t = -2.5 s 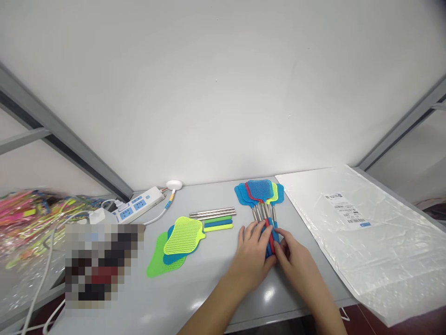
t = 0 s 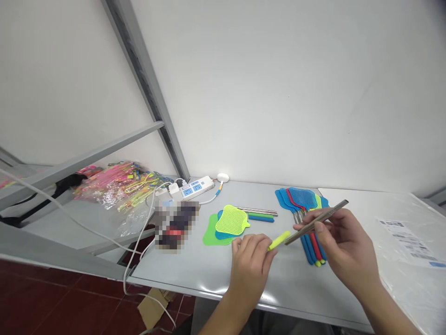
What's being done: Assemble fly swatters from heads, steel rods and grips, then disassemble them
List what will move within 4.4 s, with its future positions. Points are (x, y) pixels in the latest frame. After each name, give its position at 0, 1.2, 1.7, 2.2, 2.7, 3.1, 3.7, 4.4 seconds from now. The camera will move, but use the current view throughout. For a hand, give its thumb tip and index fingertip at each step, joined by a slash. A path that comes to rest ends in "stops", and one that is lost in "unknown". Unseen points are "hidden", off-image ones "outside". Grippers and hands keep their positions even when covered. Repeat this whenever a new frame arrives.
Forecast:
yellow grip: (278, 241) (256, 260) hidden hidden hidden hidden hidden (201, 243)
telescopic steel rod: (316, 221) (274, 245) (271, 242) (259, 247) (255, 243) (252, 243) (241, 242) (198, 228)
left hand: (270, 249)/(274, 245) (261, 256)/(262, 256) (263, 254)/(269, 265) (258, 252)/(259, 262) (257, 254)/(262, 262) (257, 256)/(259, 266) (252, 244)/(254, 248) (203, 239)/(209, 245)
right hand: (316, 223)/(316, 220) (262, 244)/(259, 246) (257, 231)/(250, 237) (245, 233)/(239, 240) (242, 234)/(237, 241) (241, 235)/(236, 243) (228, 244)/(224, 229) (228, 244)/(226, 229)

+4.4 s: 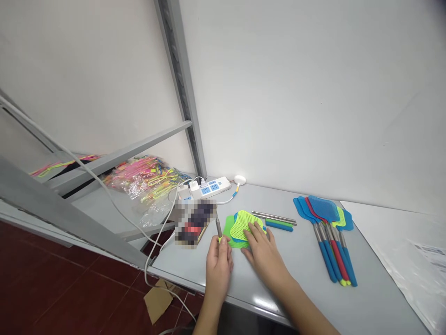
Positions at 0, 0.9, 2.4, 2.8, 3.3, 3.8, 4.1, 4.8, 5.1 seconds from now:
yellow swatter head: (246, 224) (335, 226) (334, 233) (340, 233) (340, 239) (354, 241) (369, 254) (246, 212) (240, 212)
yellow grip: (220, 241) (265, 260) (274, 262) (276, 260) (272, 259) (277, 266) (280, 269) (290, 281) (283, 276)
telescopic steel rod: (218, 226) (284, 245) (289, 253) (291, 253) (287, 254) (301, 266) (309, 278) (276, 261) (271, 259)
left hand: (224, 237)/(229, 244) (276, 257)/(277, 265) (279, 265)/(280, 257) (280, 265)/(283, 255) (277, 265)/(279, 257) (295, 278)/(296, 263) (302, 290)/(306, 296) (283, 274)/(286, 261) (252, 251)/(265, 241)
right hand: (246, 246)/(243, 231) (344, 234)/(336, 232) (328, 241)/(321, 246) (318, 239)/(325, 258) (316, 243)/(324, 267) (314, 254)/(318, 274) (321, 266)/(326, 288) (291, 289)/(274, 276) (284, 279)/(275, 285)

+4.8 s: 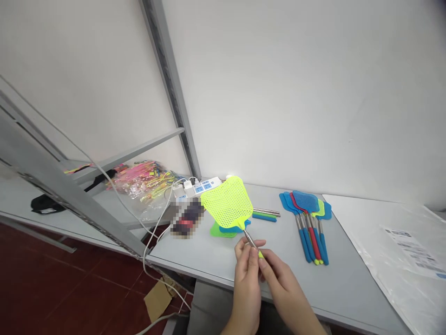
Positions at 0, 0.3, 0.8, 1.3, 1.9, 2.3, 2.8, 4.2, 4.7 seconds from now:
yellow swatter head: (228, 203) (223, 203) (229, 215) (215, 189) (242, 210) (241, 215) (237, 212) (212, 220) (188, 204)
telescopic steel rod: (251, 241) (247, 239) (252, 249) (286, 239) (272, 242) (273, 248) (265, 243) (251, 241) (243, 232)
left hand: (255, 250)/(261, 242) (231, 232)/(243, 225) (246, 238)/(256, 245) (229, 205)/(237, 211) (261, 226)/(271, 227) (264, 235)/(274, 239) (252, 220)/(270, 227) (241, 235)/(248, 236) (220, 216)/(227, 219)
right hand: (259, 259)/(249, 253) (256, 254)/(251, 261) (254, 254)/(256, 271) (292, 251)/(299, 269) (278, 251)/(273, 263) (278, 258)/(272, 262) (269, 248)/(268, 262) (256, 248)/(254, 253) (264, 246)/(263, 252)

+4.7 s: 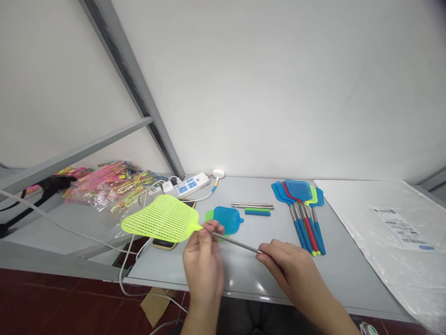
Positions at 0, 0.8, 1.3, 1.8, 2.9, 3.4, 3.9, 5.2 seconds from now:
yellow swatter head: (162, 219) (156, 194) (125, 182) (129, 181) (178, 190) (181, 196) (236, 207) (308, 192)
yellow grip: hidden (383, 255) (435, 245) outside hidden hidden hidden (328, 220)
telescopic steel rod: (236, 242) (251, 223) (253, 214) (257, 224) (269, 223) (270, 228) (272, 235) (312, 210)
left hand: (206, 228)/(215, 228) (221, 212)/(231, 211) (212, 201)/(221, 205) (210, 201)/(220, 207) (277, 220)/(284, 215) (193, 198)/(198, 191) (250, 213)/(253, 210) (258, 216)/(261, 220)
right hand: (261, 255)/(260, 259) (300, 243)/(299, 241) (330, 238)/(324, 235) (329, 248)/(323, 246) (338, 252)/(331, 245) (336, 258)/(327, 249) (280, 243)/(278, 255) (318, 213)/(315, 213)

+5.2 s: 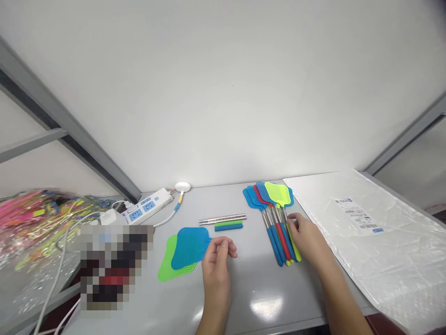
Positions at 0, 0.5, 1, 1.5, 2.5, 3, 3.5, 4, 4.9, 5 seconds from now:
blue grip: (229, 227) (229, 227) (228, 245) (238, 262) (213, 282) (208, 301) (183, 326) outside (142, 329) (146, 326)
telescopic steel rod: (222, 218) (222, 218) (213, 224) (234, 207) (200, 282) outside outside hidden (105, 300) (110, 296)
left hand: (225, 241)/(230, 244) (227, 265)/(229, 247) (220, 258)/(223, 240) (237, 270)/(238, 264) (217, 286)/(224, 275) (208, 289)/(218, 272) (155, 277)/(174, 277) (128, 293)/(161, 293) (140, 295)/(156, 297) (143, 293)/(160, 292)
right hand: (289, 219)/(287, 218) (247, 220)/(245, 221) (222, 222)/(221, 213) (237, 216)/(238, 215) (221, 248)/(212, 262) (239, 225)/(229, 251) (224, 243)/(215, 273) (203, 262)/(194, 302) (184, 270)/(188, 240) (182, 278)/(187, 243)

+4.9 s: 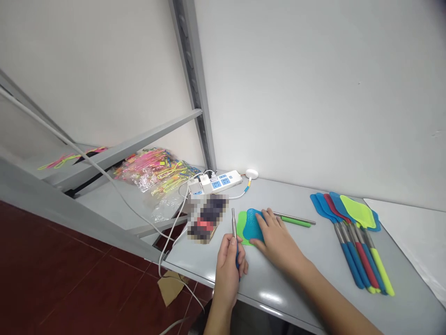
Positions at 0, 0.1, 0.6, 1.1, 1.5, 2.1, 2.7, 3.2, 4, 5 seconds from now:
blue grip: (238, 261) (239, 260) (241, 259) (296, 298) outside outside hidden hidden hidden hidden
telescopic steel rod: (234, 226) (236, 226) (239, 225) (306, 271) outside outside outside outside outside outside
blue swatter head: (254, 224) (254, 224) (255, 218) (423, 272) outside hidden hidden outside outside outside
left hand: (235, 238)/(242, 245) (237, 237)/(244, 243) (240, 236)/(245, 241) (302, 290)/(308, 291) outside outside unknown
right hand: (254, 238)/(256, 215) (251, 243)/(255, 218) (266, 227)/(254, 218) (410, 243)/(397, 244) outside unknown

